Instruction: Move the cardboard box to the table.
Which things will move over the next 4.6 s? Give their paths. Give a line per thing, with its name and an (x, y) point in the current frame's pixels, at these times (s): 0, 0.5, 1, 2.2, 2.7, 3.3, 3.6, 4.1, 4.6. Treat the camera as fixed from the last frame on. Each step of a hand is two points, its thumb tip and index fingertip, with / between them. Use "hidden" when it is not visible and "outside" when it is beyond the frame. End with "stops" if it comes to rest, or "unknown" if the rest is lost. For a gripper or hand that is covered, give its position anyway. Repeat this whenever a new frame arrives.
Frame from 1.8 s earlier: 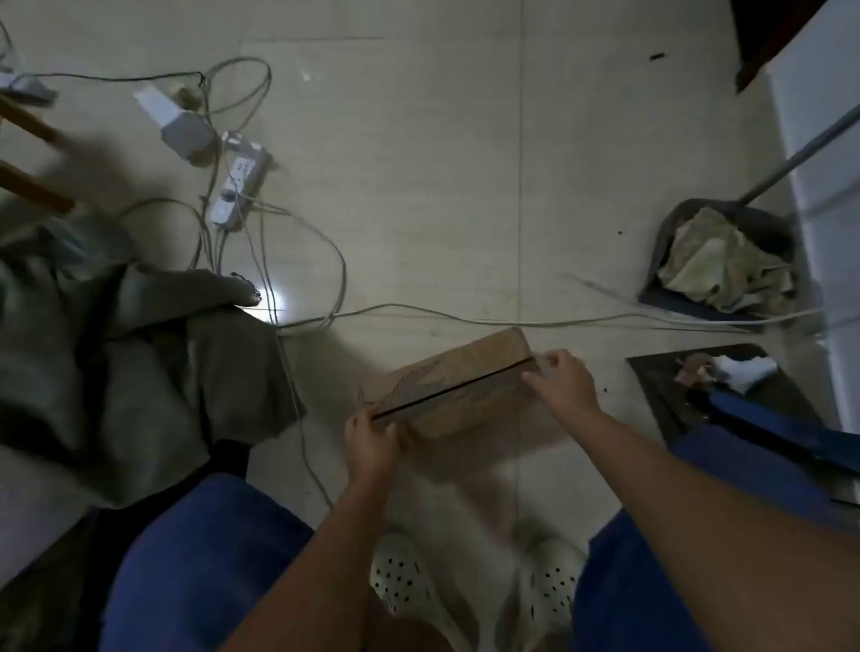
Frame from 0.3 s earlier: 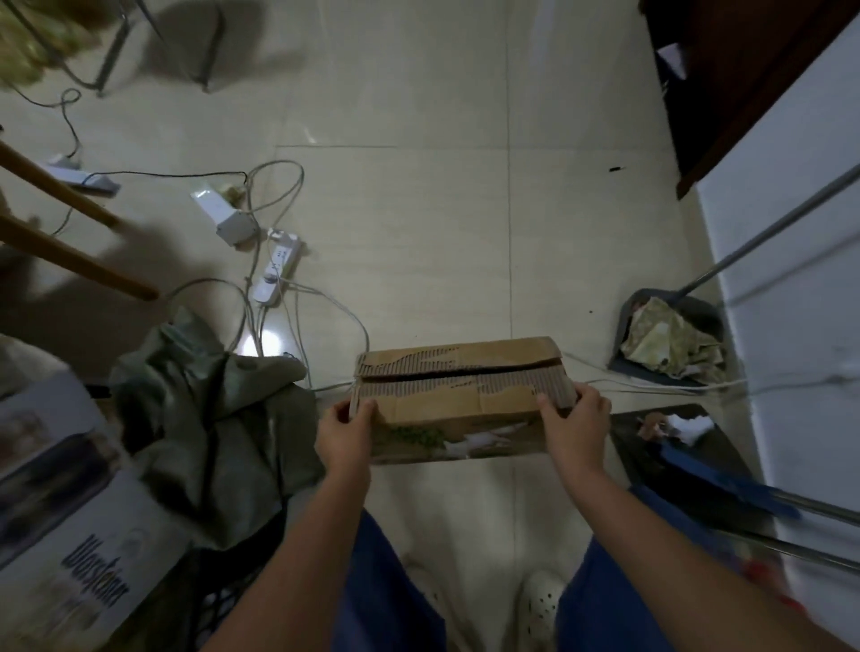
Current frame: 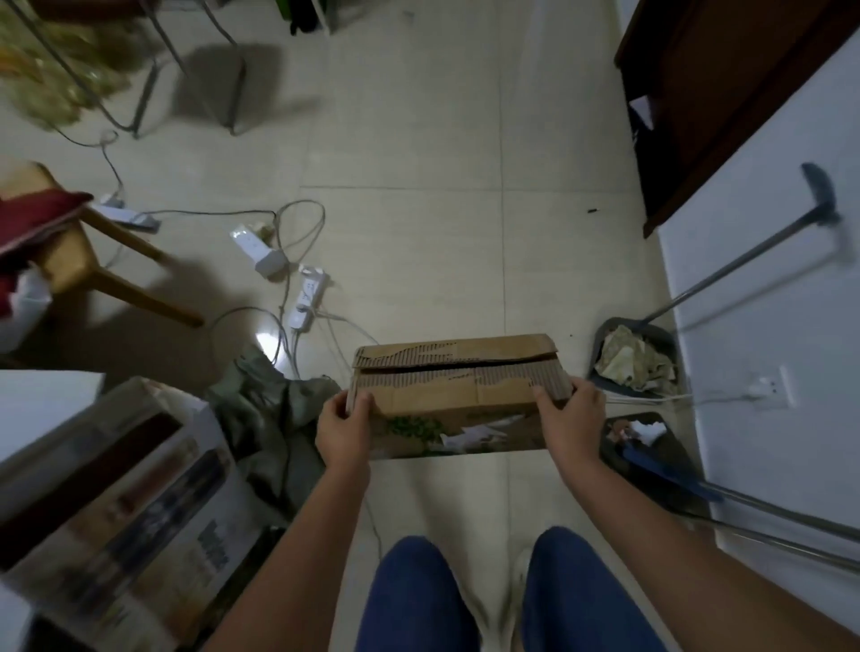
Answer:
long cardboard box with torn flaps: (458, 397) (424, 255) (457, 49) outside outside outside outside outside outside
left hand: (362, 393)/(353, 389) (305, 256)/(299, 264) (337, 69)/(329, 85) outside outside outside outside outside outside
right hand: (539, 385)/(565, 381) (530, 237)/(562, 236) (551, 25)/(576, 28) outside outside outside outside outside outside

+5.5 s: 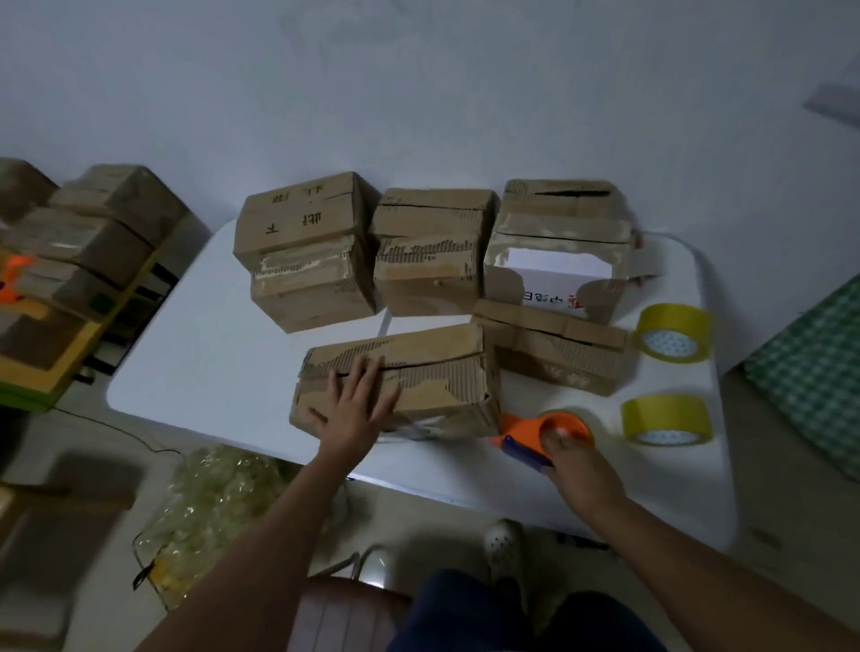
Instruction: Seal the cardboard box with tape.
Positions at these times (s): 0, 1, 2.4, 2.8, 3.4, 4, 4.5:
long cardboard box with torn flaps: (399, 384) (405, 385) (423, 392) stops
orange and blue tape dispenser: (544, 437) (610, 467) (454, 318) (453, 326) (488, 338) (473, 357) (450, 358)
left hand: (388, 386)/(374, 357) (423, 404)/(392, 360) (343, 293)/(391, 325) (363, 305)/(374, 316) (338, 306)/(343, 324) (315, 322)/(332, 326) (345, 344)/(347, 356)
right hand: (545, 456)/(546, 434) (601, 480)/(619, 455) (442, 275)/(452, 314) (432, 282)/(449, 316) (463, 303)/(485, 329) (441, 333)/(475, 347) (416, 334)/(448, 343)

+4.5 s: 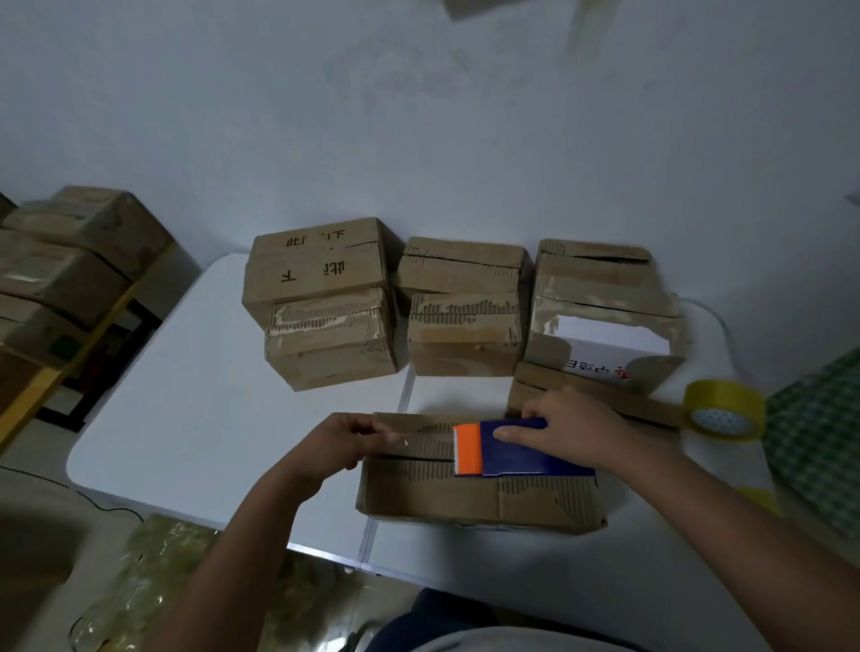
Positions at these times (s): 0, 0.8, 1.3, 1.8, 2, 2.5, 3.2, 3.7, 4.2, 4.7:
long cardboard box with torn flaps: (477, 481) (477, 481) (477, 481) (477, 481) (477, 481) (472, 478) (474, 473) (485, 471) (460, 461) (434, 448)
orange and blue tape dispenser: (520, 449) (482, 446) (495, 445) (477, 454) (475, 454) (477, 456) (477, 454) (556, 464) (531, 459) (593, 469)
left hand: (400, 431)/(400, 443) (399, 427)/(401, 439) (339, 438)/(345, 451) (346, 441)/(332, 464) (359, 447)/(350, 466) (373, 460)/(371, 448) (397, 427)/(378, 400) (395, 428)/(377, 402) (441, 438)/(429, 395) (416, 428)/(408, 384)
right hand: (494, 427)/(523, 434) (457, 425)/(488, 431) (464, 428)/(499, 429) (444, 435)/(482, 433) (445, 435)/(484, 434) (448, 434)/(485, 432) (448, 435)/(487, 434) (524, 443)/(569, 447) (501, 438)/(544, 445) (562, 442)/(606, 459)

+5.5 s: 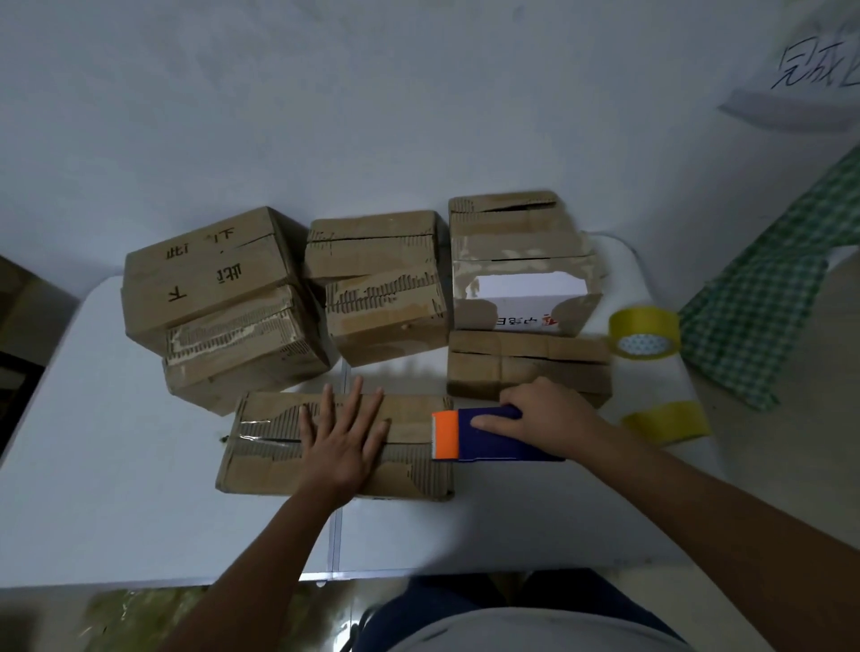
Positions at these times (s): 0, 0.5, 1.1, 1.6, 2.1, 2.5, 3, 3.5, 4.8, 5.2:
long cardboard box with torn flaps: (337, 445) (342, 446) (349, 448) (346, 447) (344, 449) (349, 456) (358, 474) (366, 482) (421, 450) (421, 450)
orange and blue tape dispenser: (494, 434) (520, 449) (561, 457) (539, 463) (546, 442) (535, 451) (535, 451) (538, 453) (561, 484) (557, 489)
left hand: (381, 428)/(375, 389) (403, 423)/(397, 381) (426, 435)/(417, 392) (462, 443)/(431, 405) (463, 462)/(436, 411) (428, 469)/(422, 423) (427, 503)/(433, 458) (455, 549)/(424, 488) (484, 478)/(499, 480) (444, 495)/(457, 499)
right hand: (471, 417)/(508, 422) (501, 430)/(528, 438) (543, 433)/(567, 446) (515, 448)/(549, 449) (538, 433)/(562, 432) (509, 483)/(487, 497) (493, 466)/(486, 474) (555, 471)/(548, 462) (562, 464)/(566, 460) (543, 476)/(556, 465)

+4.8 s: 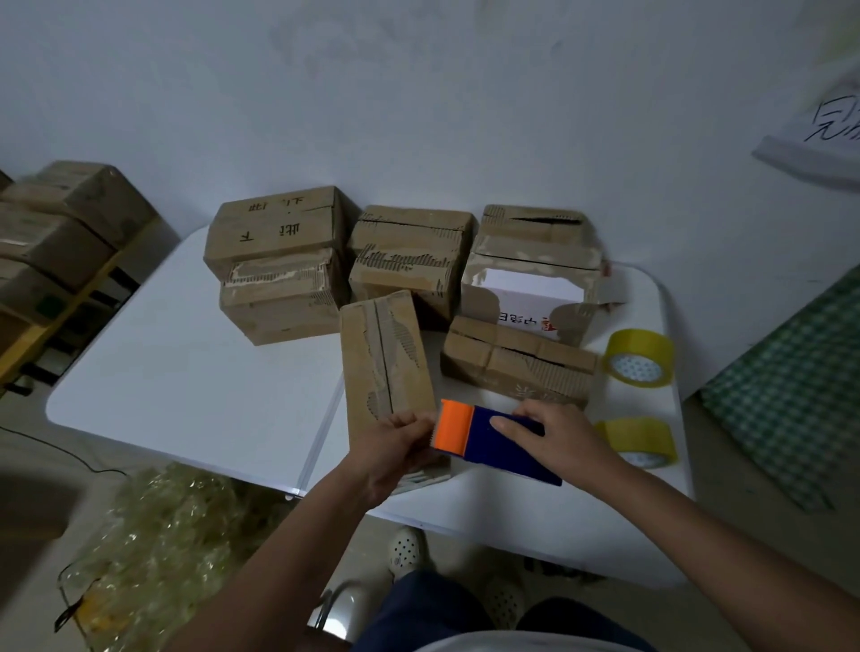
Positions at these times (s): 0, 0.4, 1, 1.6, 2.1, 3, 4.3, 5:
long cardboard box with torn flaps: (391, 386) (391, 386) (391, 386) (391, 386) (370, 389) stops
orange and blue tape dispenser: (494, 440) (489, 443) (509, 443) (493, 441) (461, 466) (465, 468) (511, 470) (515, 464)
left hand: (432, 422)/(446, 429) (395, 427)/(407, 436) (334, 486)/(338, 482) (332, 487)/(336, 484) (320, 467)/(304, 478) (395, 451)/(406, 413) (398, 455)/(407, 416) (433, 452)/(436, 449)
right hand: (494, 416)/(507, 424) (475, 421)/(498, 427) (482, 424)/(521, 425) (463, 426)/(502, 421) (441, 447)/(482, 451) (447, 448)/(486, 453) (500, 451)/(528, 458) (491, 445)/(522, 437)

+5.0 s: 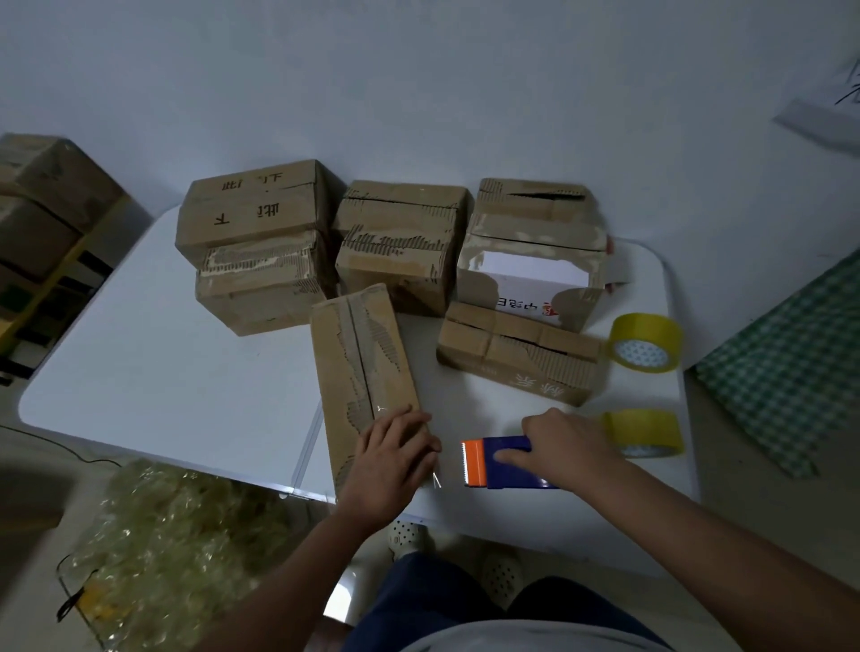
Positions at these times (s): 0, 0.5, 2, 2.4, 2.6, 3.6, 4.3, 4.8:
orange and blue tape dispenser: (517, 462) (509, 421) stops
left hand: (432, 453)/(435, 448) (431, 450)/(433, 444) (431, 496)/(417, 422) (412, 495)/(409, 428) (411, 498)/(407, 427) (396, 452)/(393, 407) (324, 522)/(333, 523) (344, 501)/(344, 503)
right hand: (493, 445)/(525, 433) (504, 410)/(527, 412) (459, 444)/(454, 455) (448, 440)/(447, 451) (440, 440)/(441, 444) (430, 450)/(436, 412) (360, 505)/(347, 443) (356, 503)/(342, 442)

